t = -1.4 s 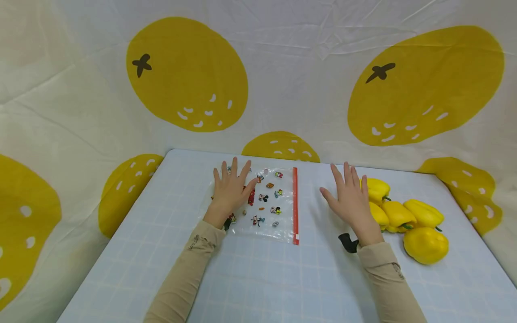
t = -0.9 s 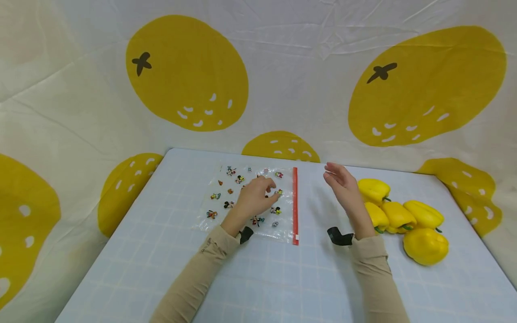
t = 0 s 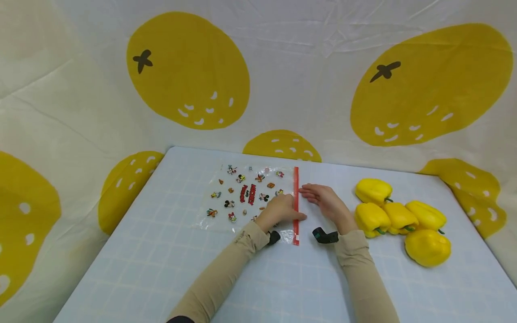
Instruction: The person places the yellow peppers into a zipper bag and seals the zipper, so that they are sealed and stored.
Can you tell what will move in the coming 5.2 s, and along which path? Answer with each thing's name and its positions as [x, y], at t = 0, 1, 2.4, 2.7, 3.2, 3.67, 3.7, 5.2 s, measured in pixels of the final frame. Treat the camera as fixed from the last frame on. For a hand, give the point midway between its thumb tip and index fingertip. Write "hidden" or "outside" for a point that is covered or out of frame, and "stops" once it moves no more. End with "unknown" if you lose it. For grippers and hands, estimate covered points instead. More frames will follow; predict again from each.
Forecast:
clear cartoon-print zipper bag: [251, 199] [250, 197] [251, 188] stops
left hand: [299, 217] [293, 209] [286, 203] [289, 203] [284, 203] [289, 221] [289, 222] [295, 218]
right hand: [306, 186] [297, 200] [297, 199] [298, 199] [296, 199] [296, 199] [296, 199] [367, 196]

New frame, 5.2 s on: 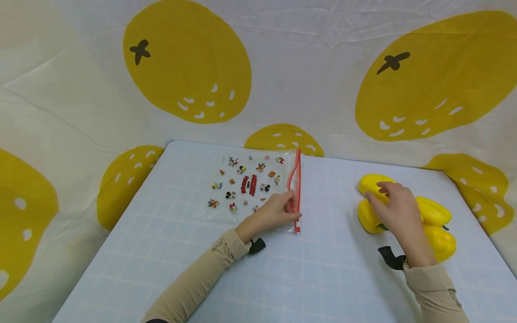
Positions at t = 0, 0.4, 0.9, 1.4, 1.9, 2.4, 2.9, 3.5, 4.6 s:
yellow bell pepper: [370, 217] [372, 213] [371, 211] [363, 188] [323, 168] [305, 181] [296, 177] [288, 176] [278, 177]
right hand: [372, 192] [373, 214] [374, 211] [363, 185] [326, 165] [308, 178] [300, 176] [298, 181] [313, 177]

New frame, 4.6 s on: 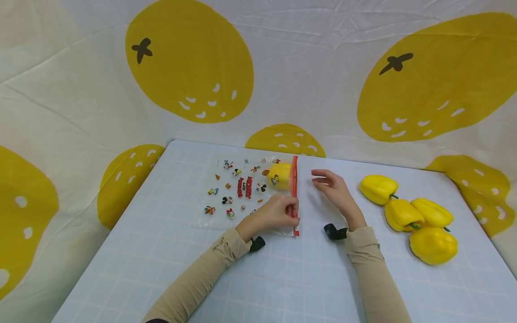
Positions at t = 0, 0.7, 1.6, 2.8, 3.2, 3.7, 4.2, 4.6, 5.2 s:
yellow bell pepper: [378, 188] [378, 188] [372, 180] [310, 182] [310, 184] [304, 182] [295, 181] [293, 181] [285, 178]
right hand: [314, 178] [381, 175] [377, 177] [313, 181] [314, 183] [308, 180] [301, 182] [305, 184] [301, 186]

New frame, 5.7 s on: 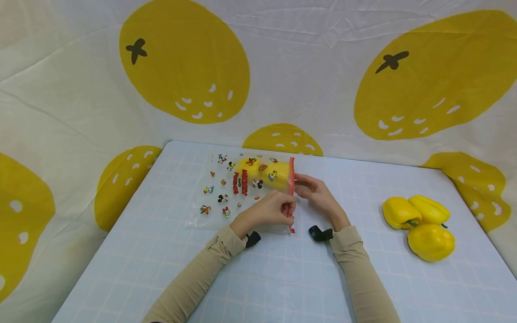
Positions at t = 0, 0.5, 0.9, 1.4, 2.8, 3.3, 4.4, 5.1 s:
yellow bell pepper: [401, 213] [401, 213] [401, 213] [401, 213] [397, 211] [392, 203] [308, 184] [290, 197]
right hand: [295, 184] [294, 185] [298, 182] [345, 173] [401, 216] [395, 205] [309, 183] [293, 199]

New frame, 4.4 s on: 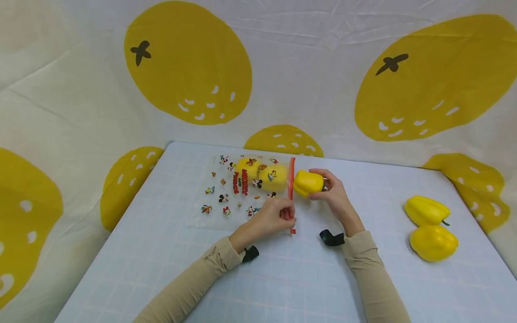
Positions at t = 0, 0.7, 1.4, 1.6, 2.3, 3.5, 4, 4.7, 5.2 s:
yellow bell pepper: [309, 184] [290, 197] [289, 198] [287, 197] [281, 194] [272, 194] stops
right hand: [310, 184] [293, 199] [301, 203] [300, 200] [296, 199] [296, 199] [361, 203] [467, 233] [440, 242]

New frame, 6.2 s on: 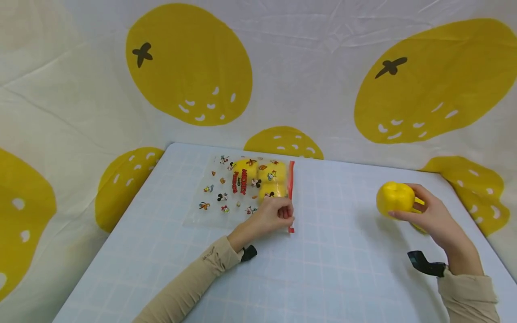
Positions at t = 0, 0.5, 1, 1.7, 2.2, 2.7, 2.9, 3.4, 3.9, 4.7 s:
yellow bell pepper: [396, 200] [354, 173] [328, 178] [302, 196] [300, 197] [297, 196] [297, 197] [287, 193] [282, 192] [277, 189]
right hand: [396, 200] [353, 172] [327, 178] [299, 198] [296, 198] [301, 198] [308, 201] [298, 201] [297, 202] [292, 201]

